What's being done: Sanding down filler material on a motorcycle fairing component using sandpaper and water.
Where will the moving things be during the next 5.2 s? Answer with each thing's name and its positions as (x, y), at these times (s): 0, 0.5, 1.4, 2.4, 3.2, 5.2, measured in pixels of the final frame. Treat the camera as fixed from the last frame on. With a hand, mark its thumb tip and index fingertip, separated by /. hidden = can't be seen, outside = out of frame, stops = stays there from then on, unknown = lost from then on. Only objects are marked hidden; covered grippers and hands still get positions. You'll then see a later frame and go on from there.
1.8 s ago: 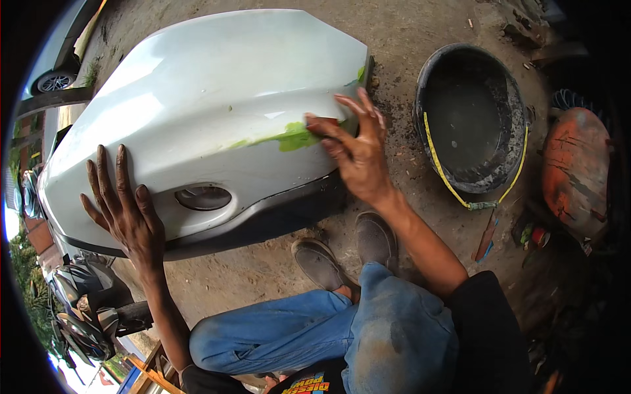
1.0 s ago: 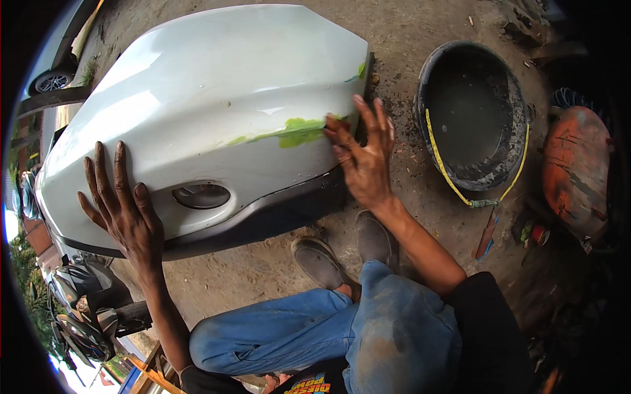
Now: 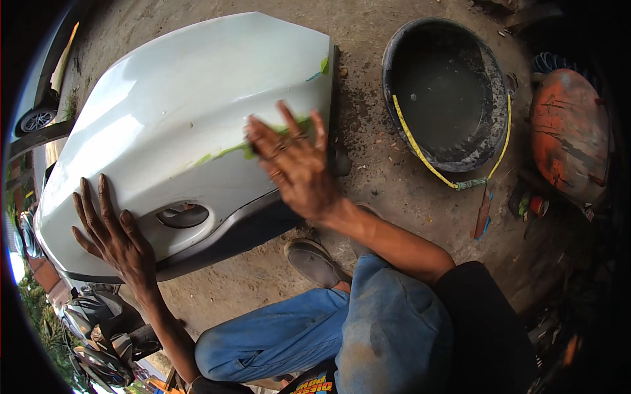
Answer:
small reddish-brown sandpaper piece: (253, 141) (242, 149) (297, 124) (437, 99) (288, 143) (330, 137)
right hand: (260, 162)/(244, 133) (252, 173)/(231, 147) (293, 139)/(282, 117) (440, 95)/(443, 92) (296, 155)/(285, 138) (316, 127)/(330, 109)

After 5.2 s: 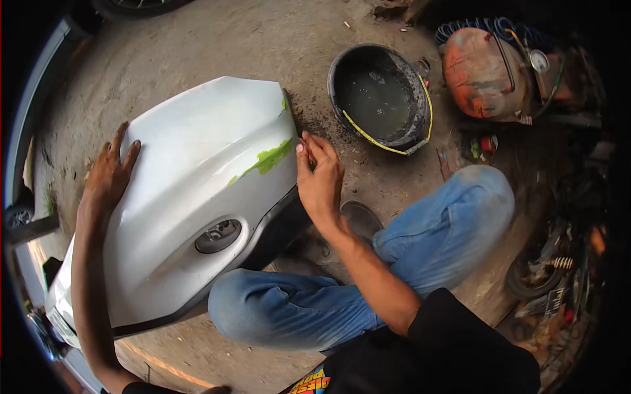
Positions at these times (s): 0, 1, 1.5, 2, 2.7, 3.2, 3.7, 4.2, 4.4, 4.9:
small reddish-brown sandpaper piece: (309, 154) (262, 168) (278, 155) (272, 153) (280, 152) (283, 150) (262, 164) (278, 152) (285, 146) (259, 170)
left hand: (130, 152)/(118, 130) (115, 155)/(105, 137) (104, 162)/(102, 138) (102, 164)/(98, 141) (110, 151)/(102, 133) (108, 154)/(98, 135) stops
right hand: (298, 150)/(302, 137) (261, 179)/(273, 157) (269, 173)/(280, 153) (274, 166)/(278, 151) (276, 163)/(279, 149) (280, 160)/(282, 148) (269, 171)/(273, 153) (272, 166)/(276, 150) (278, 161)/(283, 146) (264, 177)/(268, 157)

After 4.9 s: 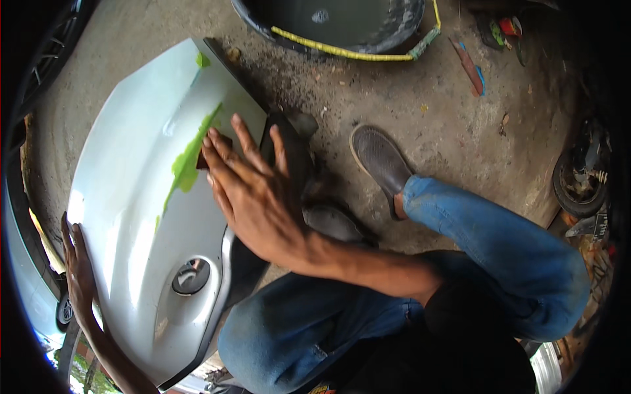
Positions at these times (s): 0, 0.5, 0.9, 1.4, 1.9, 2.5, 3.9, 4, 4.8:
small reddish-brown sandpaper piece: (205, 158) (232, 109) (208, 142) (237, 104) (202, 145) (202, 141) (202, 128) (225, 100) (220, 99)
right hand: (214, 166)/(213, 132) (222, 142)/(226, 109) (216, 166)/(214, 130) (237, 121)/(238, 99) (219, 150)/(214, 124) (217, 143)/(218, 118) (211, 131)/(219, 108) (217, 119)/(228, 100) (217, 126)/(226, 105)

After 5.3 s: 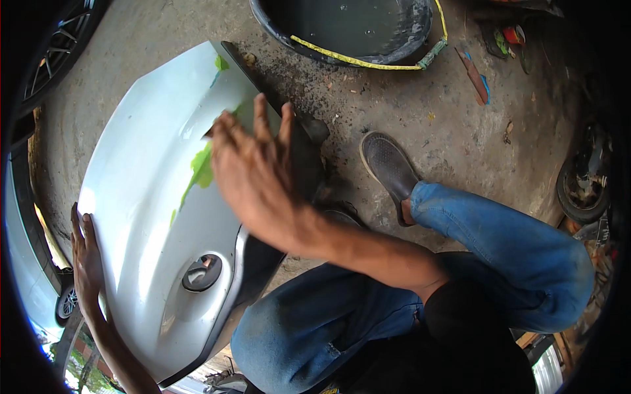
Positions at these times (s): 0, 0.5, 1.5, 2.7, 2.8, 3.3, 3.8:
small reddish-brown sandpaper piece: (213, 133) (219, 135) (375, 24) (259, 112) (253, 122) (261, 116) (248, 135)
left hand: (90, 230)/(83, 203) (88, 225)/(78, 205) (94, 211)/(82, 200) (86, 214)/(81, 206) stops
right hand: (224, 140)/(233, 112) (226, 138)/(236, 116) (387, 11)/(396, 12) (248, 108)/(249, 109) (239, 113)/(243, 113) (238, 126)/(242, 118) (230, 138)/(234, 128)

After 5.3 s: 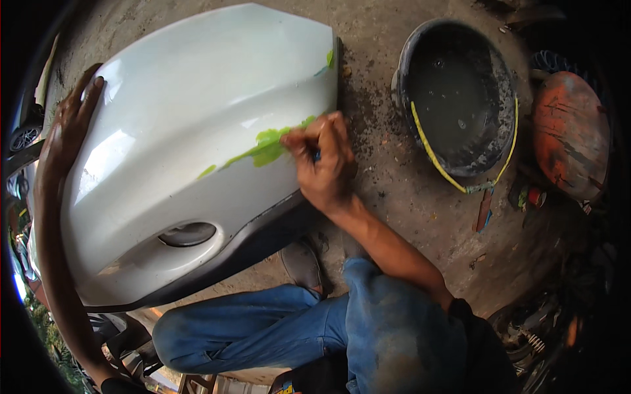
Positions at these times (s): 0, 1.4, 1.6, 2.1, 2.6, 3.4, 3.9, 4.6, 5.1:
small reddish-brown sandpaper piece: (304, 147) (318, 154) (336, 143) (313, 147) (293, 155) (316, 134) (298, 139) (343, 143) (328, 133)
left hand: (106, 84)/(103, 68) (113, 86)/(111, 66) (103, 93)/(113, 71) (97, 98)/(108, 66) (107, 89)/(115, 68) (120, 80)/(116, 68) (119, 80)/(117, 69) (122, 68)/(116, 62) (116, 71)/(111, 70)
right hand: (293, 136)/(311, 136) (298, 135)/(313, 140) (313, 128)/(323, 138) (294, 133)/(309, 137) (267, 150)/(285, 146) (302, 134)/(309, 133) (290, 131)/(296, 127) (332, 135)/(325, 118) (322, 141)/(317, 120)

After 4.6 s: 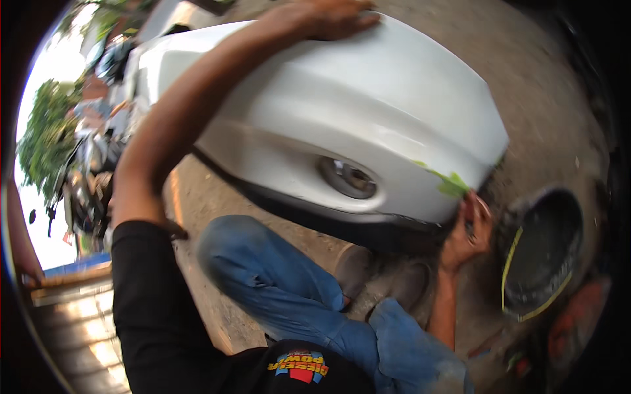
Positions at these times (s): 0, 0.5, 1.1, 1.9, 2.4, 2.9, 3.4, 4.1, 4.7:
small reddish-brown sandpaper piece: (467, 215) (465, 201) (442, 193) (456, 191) (427, 170) (466, 195) (422, 163) (457, 184) (452, 187)
left hand: (376, 20)/(364, 8) (373, 18)/(356, 9) (378, 23)/(361, 12) (337, 18)/(351, 8) (352, 12)/(347, 5) (361, 14)/(355, 8) (347, 9)/(345, 4) (332, 14)/(351, 8) (339, 14)/(351, 8)
right hand: (463, 204)/(470, 190) (457, 203)/(466, 187) (435, 200)/(446, 180) (441, 199)/(448, 175) (426, 192)/(434, 165) (452, 204)/(460, 182) (431, 188)/(435, 163) (445, 198)/(449, 175) (440, 206)/(445, 181)

